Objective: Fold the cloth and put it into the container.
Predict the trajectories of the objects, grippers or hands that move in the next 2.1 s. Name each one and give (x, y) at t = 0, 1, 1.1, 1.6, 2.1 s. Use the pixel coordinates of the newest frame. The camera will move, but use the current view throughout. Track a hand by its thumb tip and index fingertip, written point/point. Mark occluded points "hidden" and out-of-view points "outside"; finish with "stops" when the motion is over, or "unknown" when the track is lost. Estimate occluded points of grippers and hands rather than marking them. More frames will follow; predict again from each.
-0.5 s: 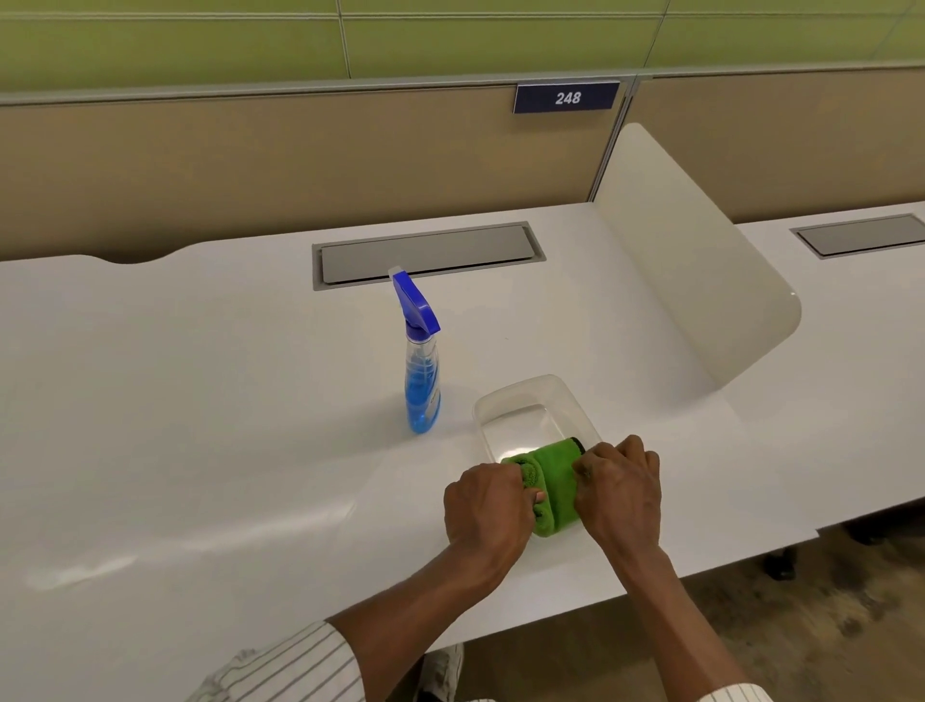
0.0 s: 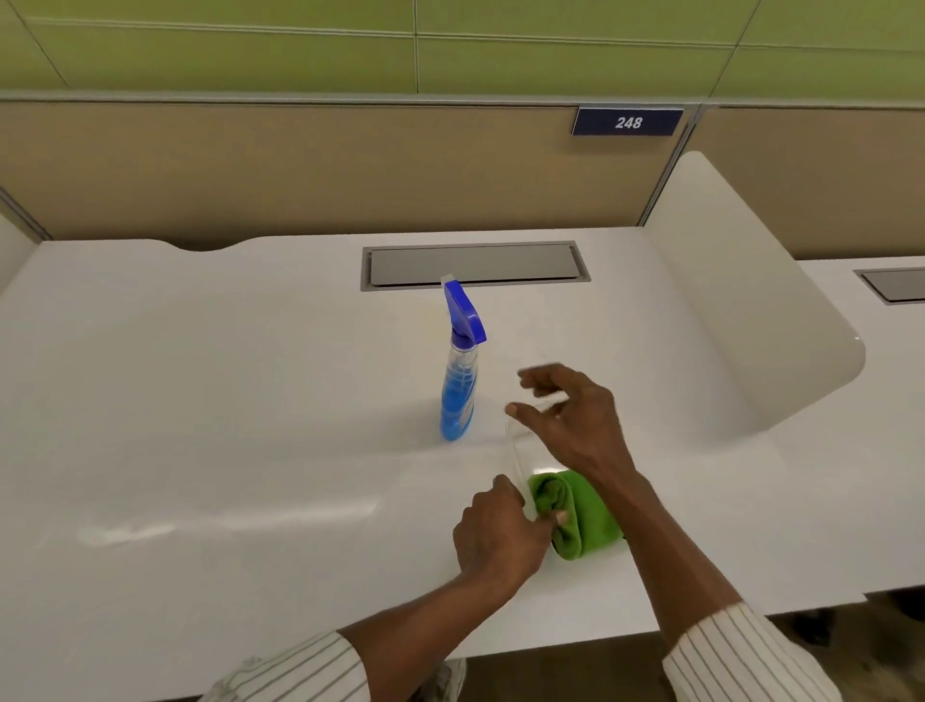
blue spray bottle: (460, 369) (549, 296) (575, 301) (588, 383) (577, 410)
left hand: (562, 504)/(516, 498) (563, 507)/(524, 523) stops
right hand: (506, 409)/(521, 377) (531, 291)/(567, 262) (558, 298)/(596, 272) (568, 376)/(607, 365) (559, 404)/(593, 393)

